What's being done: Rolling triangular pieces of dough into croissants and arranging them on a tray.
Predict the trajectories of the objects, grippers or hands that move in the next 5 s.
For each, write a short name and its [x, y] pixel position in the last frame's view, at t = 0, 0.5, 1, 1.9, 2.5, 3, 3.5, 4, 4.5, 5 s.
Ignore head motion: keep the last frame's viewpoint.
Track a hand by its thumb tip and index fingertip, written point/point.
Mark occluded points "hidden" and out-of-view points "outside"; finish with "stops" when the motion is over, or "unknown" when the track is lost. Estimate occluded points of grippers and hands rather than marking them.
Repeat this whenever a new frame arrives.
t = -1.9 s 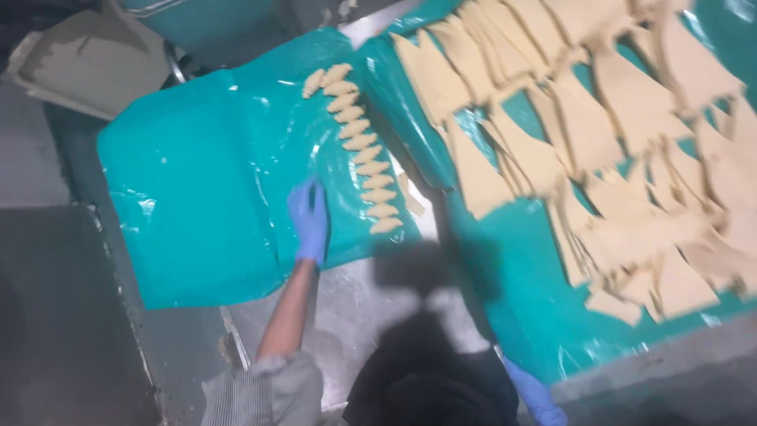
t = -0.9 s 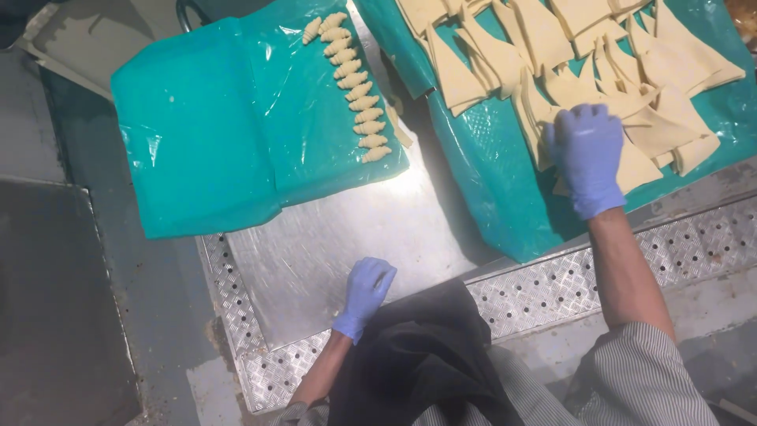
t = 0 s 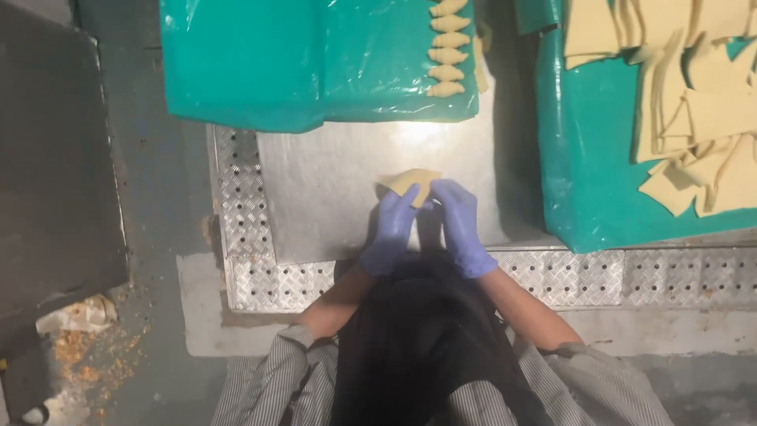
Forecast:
triangular croissant dough piece: [413, 185] [412, 209] [394, 203] [389, 177] [390, 165] [388, 174] [387, 184] stops
left hand: [414, 193]/[425, 185] [410, 233]/[417, 225] [385, 238]/[379, 246] [417, 251]/[406, 211] [418, 250]/[408, 211] [403, 251]/[405, 217] [378, 230]/[374, 222] [371, 235]/[372, 232] [385, 224]/[385, 212] [382, 235]/[381, 224]
right hand: [443, 183]/[433, 187] [409, 189]/[394, 199] [392, 182]/[387, 184] [379, 126]/[374, 132] [383, 84]/[379, 90] [395, 156]/[397, 138] [405, 230]/[405, 216] [408, 230]/[402, 225] [403, 224]/[399, 215] [409, 234]/[406, 222]

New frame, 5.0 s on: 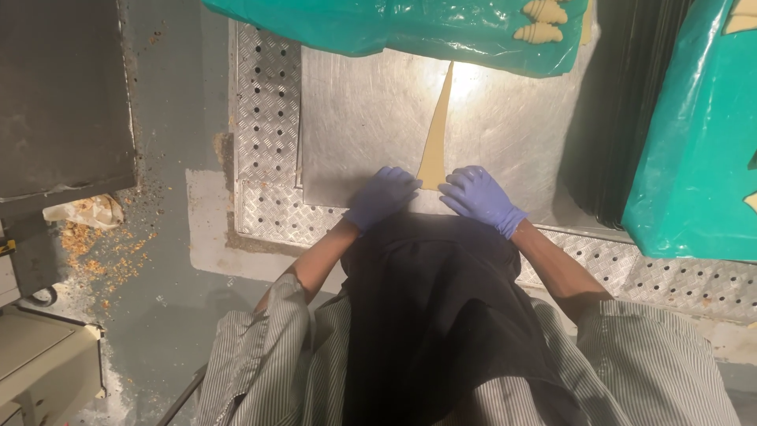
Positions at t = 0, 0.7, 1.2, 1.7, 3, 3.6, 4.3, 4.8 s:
left hand: [415, 195]/[416, 184] [426, 185]/[417, 181] [424, 188]/[425, 179] [418, 184]/[419, 180] [420, 187]/[426, 178] [420, 185]/[421, 177] [424, 180]/[427, 172] [427, 177]/[428, 163]
right hand: [444, 200]/[443, 186] [436, 185]/[442, 180] [429, 184]/[439, 170] [435, 187]/[440, 183] [436, 188]/[436, 182] [438, 184]/[438, 176] [434, 181]/[435, 171] [434, 176]/[435, 165]

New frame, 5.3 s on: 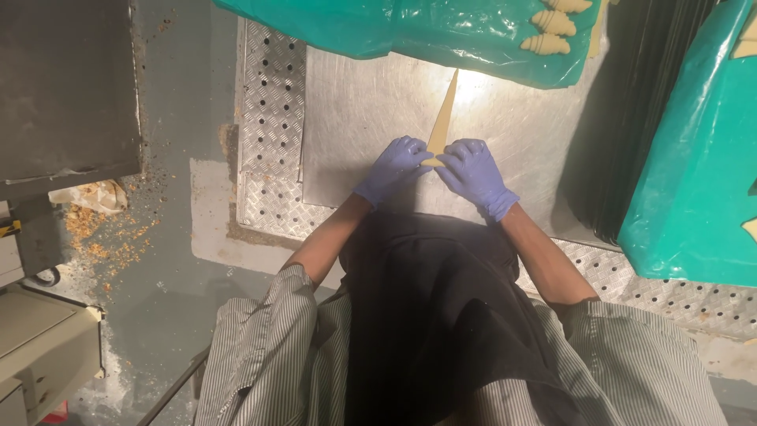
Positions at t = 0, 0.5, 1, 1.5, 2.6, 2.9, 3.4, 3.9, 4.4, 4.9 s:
triangular croissant dough piece: [439, 138] [439, 142] [471, 145] [486, 151] [493, 158] [493, 158] [498, 161] stops
left hand: [430, 170]/[432, 153] [437, 158]/[445, 137] [454, 150]/[468, 143] [475, 166]/[487, 150] [484, 167]/[494, 146] [485, 168]/[495, 147] [489, 172]/[500, 145] stops
right hand: [438, 169]/[440, 157] [435, 163]/[449, 130] [468, 156]/[477, 159] [484, 167]/[496, 168] [501, 172]/[513, 167] [501, 172]/[513, 168] [510, 171]/[521, 171] [508, 169]/[516, 168] stops

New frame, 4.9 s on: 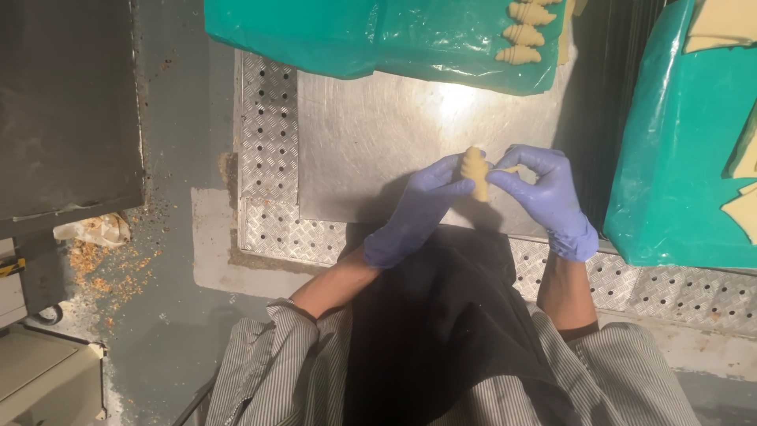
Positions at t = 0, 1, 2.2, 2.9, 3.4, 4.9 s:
triangular croissant dough piece: [475, 173] [471, 171] [498, 144] outside outside outside
left hand: [470, 182]/[480, 157] [471, 181]/[479, 156] [492, 154]/[501, 143] outside outside [504, 174]/[488, 181]
right hand: [488, 177]/[494, 175] [490, 174]/[494, 172] [502, 139]/[508, 136] [482, 144]/[484, 140] [477, 145]/[484, 138] outside

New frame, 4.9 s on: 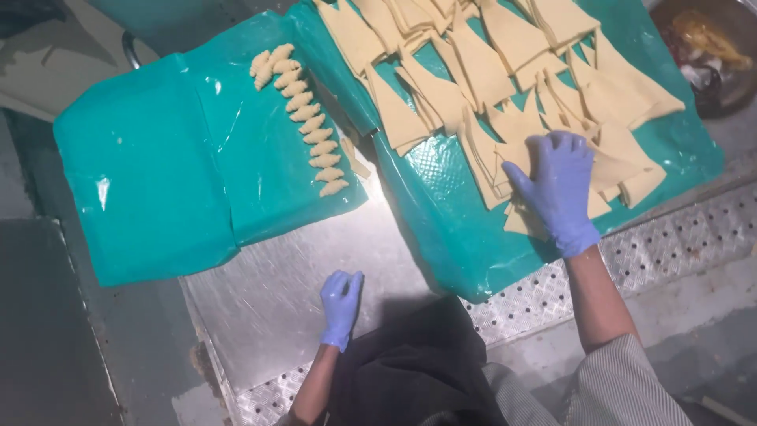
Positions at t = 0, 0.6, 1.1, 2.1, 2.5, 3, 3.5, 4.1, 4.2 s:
triangular croissant dough piece: [562, 161] [579, 135] [301, 304] [322, 306] [317, 302] [315, 287] [309, 272] [306, 266] [307, 266]
left hand: [361, 274]/[353, 285] [367, 283]/[367, 285] [287, 314]/[292, 293] [329, 333]/[325, 324] [356, 349]/[331, 320] [358, 343]/[334, 312] stops
right hand: [504, 167]/[529, 144] [605, 147]/[591, 142] [309, 327]/[303, 320] [298, 293]/[296, 298] [298, 296]/[297, 298] [277, 270]/[277, 274] [264, 232]/[265, 238] [253, 209]/[253, 216] [254, 208]/[254, 214]

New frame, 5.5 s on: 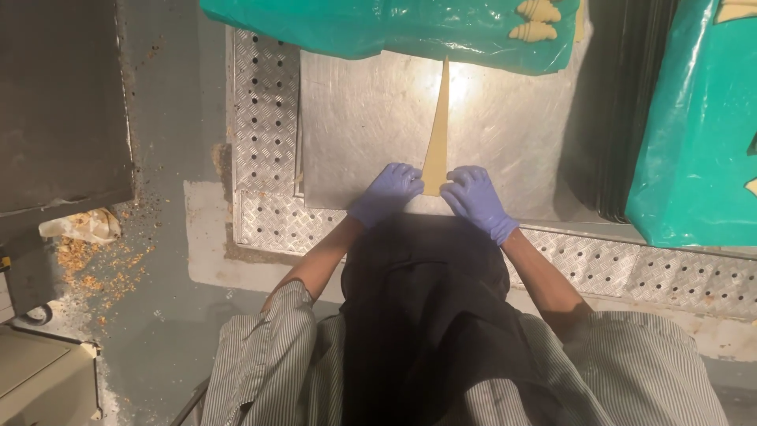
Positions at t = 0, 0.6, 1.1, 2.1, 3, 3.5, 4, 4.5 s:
left hand: [414, 189]/[416, 186] [419, 185]/[422, 169] [430, 199]/[426, 186] [428, 189]/[433, 184] [425, 186]/[432, 179] [431, 185]/[435, 176] [431, 179]/[432, 172] [432, 176]/[431, 165]
right hand: [445, 195]/[444, 189] [448, 194]/[450, 180] [438, 197]/[448, 185] [443, 191]/[446, 188] [440, 188]/[442, 181] [439, 185]/[440, 177] [437, 183]/[441, 172] [439, 177]/[442, 167]

